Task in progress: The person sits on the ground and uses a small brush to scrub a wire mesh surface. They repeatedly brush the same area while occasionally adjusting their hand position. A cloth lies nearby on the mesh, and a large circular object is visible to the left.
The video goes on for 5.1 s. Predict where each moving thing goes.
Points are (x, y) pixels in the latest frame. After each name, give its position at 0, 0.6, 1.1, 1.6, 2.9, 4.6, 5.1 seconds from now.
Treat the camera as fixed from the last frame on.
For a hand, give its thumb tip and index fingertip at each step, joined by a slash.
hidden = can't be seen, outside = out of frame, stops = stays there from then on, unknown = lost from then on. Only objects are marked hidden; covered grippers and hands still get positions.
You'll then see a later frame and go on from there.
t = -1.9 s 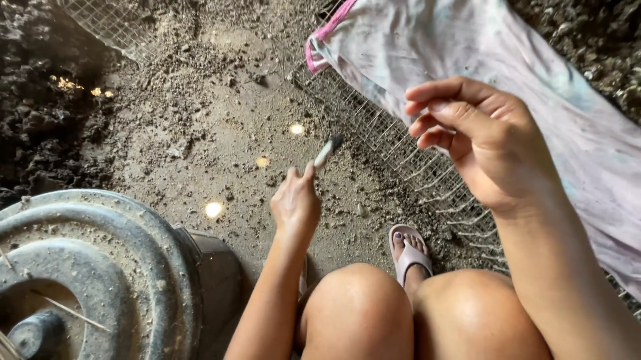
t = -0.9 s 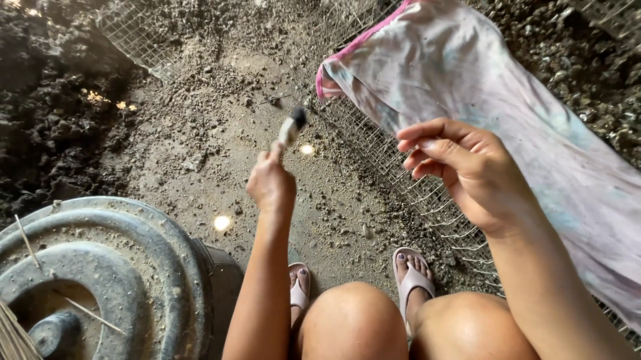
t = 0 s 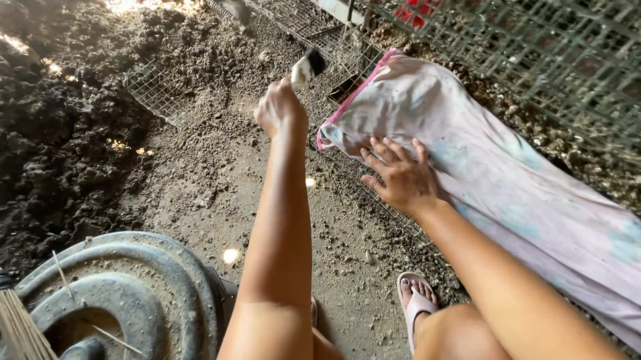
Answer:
small paintbrush with white handle and black bristles: (299, 74) (284, 65) (268, 64) hidden hidden hidden (286, 47)
left hand: (284, 97)/(286, 88) (270, 79)/(262, 64) (255, 77)/(255, 80) unknown
right hand: (362, 178)/(362, 154) (361, 165)/(360, 144) (362, 162)/(360, 146) (363, 162)/(360, 146) (369, 162)/(359, 146) (363, 163)/(353, 146) (361, 164)/(351, 147)

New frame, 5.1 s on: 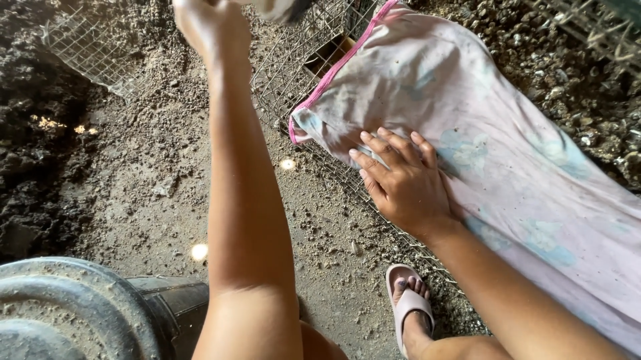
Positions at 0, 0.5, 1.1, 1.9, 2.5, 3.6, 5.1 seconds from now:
small paintbrush with white handle and black bristles: (258, 4) (239, 28) (255, 15) (238, 50) outside (253, 5) (274, 10)
left hand: (229, 11)/outside (217, 22)/outside (210, 16)/(218, 17) (206, 42)/(211, 29) outside (213, 8)/outside (238, 13)/(251, 7)

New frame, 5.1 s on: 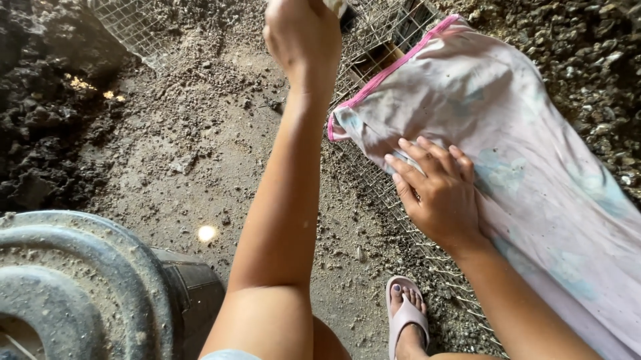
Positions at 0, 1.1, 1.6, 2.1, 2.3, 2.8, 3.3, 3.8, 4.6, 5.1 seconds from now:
small paintbrush with white handle and black bristles: (338, 7) hidden (377, 0) hidden hidden hidden hidden (305, 35) (306, 14) (317, 13)
left hand: (304, 4)/(317, 1) outside outside outside (389, 0)/(390, 14) outside/(367, 10) outside/(327, 9) (266, 2)/(279, 5) outside outside

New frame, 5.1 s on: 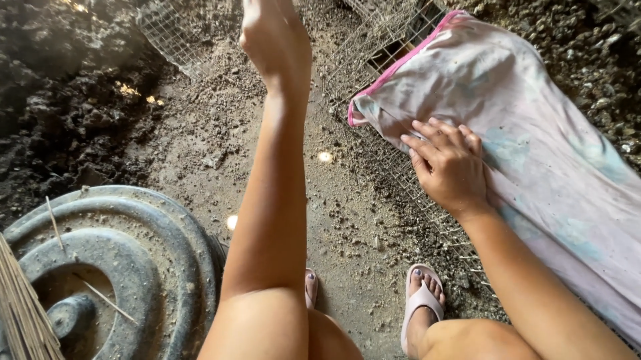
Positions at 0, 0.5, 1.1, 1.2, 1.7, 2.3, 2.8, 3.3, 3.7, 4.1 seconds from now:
small paintbrush with white handle and black bristles: (337, 19) (346, 18) (344, 28) (344, 20) (331, 56) (325, 44) (303, 45) (283, 71) (286, 77) (301, 49)
left hand: outside (331, 12)/(337, 10) (319, 23)/(326, 18) (328, 17)/(333, 11) (307, 21)/(323, 23) (311, 23)/(318, 21) (272, 31)/(280, 10) (250, 57)/(251, 57) (271, 68)/(269, 59) (284, 39)/(280, 32)
right hand: (414, 154)/(406, 140) (411, 153)/(404, 138) (413, 153)/(406, 138) (413, 152)/(407, 137) (412, 153)/(406, 137) (413, 153)/(407, 137) (401, 174)/(405, 138) (407, 162)/(397, 138) (405, 166)/(400, 135) (405, 168)/(400, 138)

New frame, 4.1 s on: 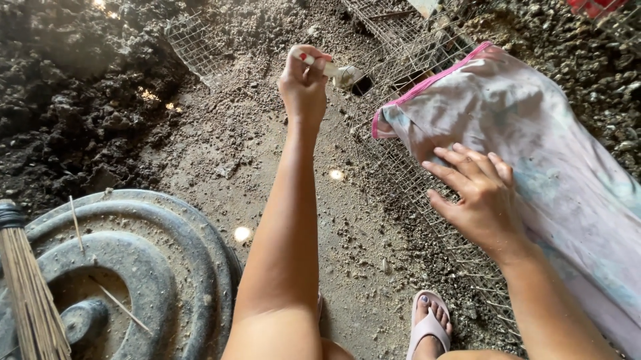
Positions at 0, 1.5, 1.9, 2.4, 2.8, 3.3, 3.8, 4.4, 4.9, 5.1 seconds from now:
small paintbrush with white handle and black bristles: (335, 71) (380, 39) (381, 4) (381, 48) (346, 19) (326, 13) (305, 113) (304, 92) (333, 28) (325, 72)
left hand: (319, 61)/(316, 55) (369, 33)/(369, 24) (371, 14)/(377, 7) (357, 34)/(370, 16) (331, 38)/(344, 24) (323, 39)/(329, 32) (270, 97)/(281, 95) (269, 77)/(273, 73) (286, 26)/outside (304, 70)/(301, 46)
right hand: (429, 193)/(426, 164) (419, 194)/(412, 177) (420, 191)/(411, 173) (422, 192)/(413, 175) (422, 191)/(413, 176) (422, 190)/(414, 175) (424, 187)/(417, 182) (424, 186)/(417, 180) (423, 187)/(415, 176) (428, 182)/(422, 177)

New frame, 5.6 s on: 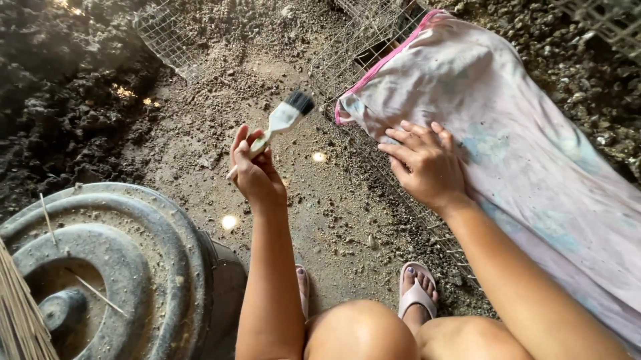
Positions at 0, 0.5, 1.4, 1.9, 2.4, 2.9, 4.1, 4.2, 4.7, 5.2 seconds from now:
small paintbrush with white handle and black bristles: (270, 132) (302, 132) (300, 131) (298, 136) (296, 124) (303, 126) (287, 110) (262, 107) (303, 129) (314, 152)
left hand: (248, 146)/(246, 129) (286, 143)/(295, 135) (285, 136)/(296, 128) (283, 141)/(294, 135) (283, 133)/(290, 124) (295, 132)/(299, 120) (277, 129)/(280, 114) (255, 134)/(256, 116) (295, 137)/(301, 128) (298, 154)/(308, 149)

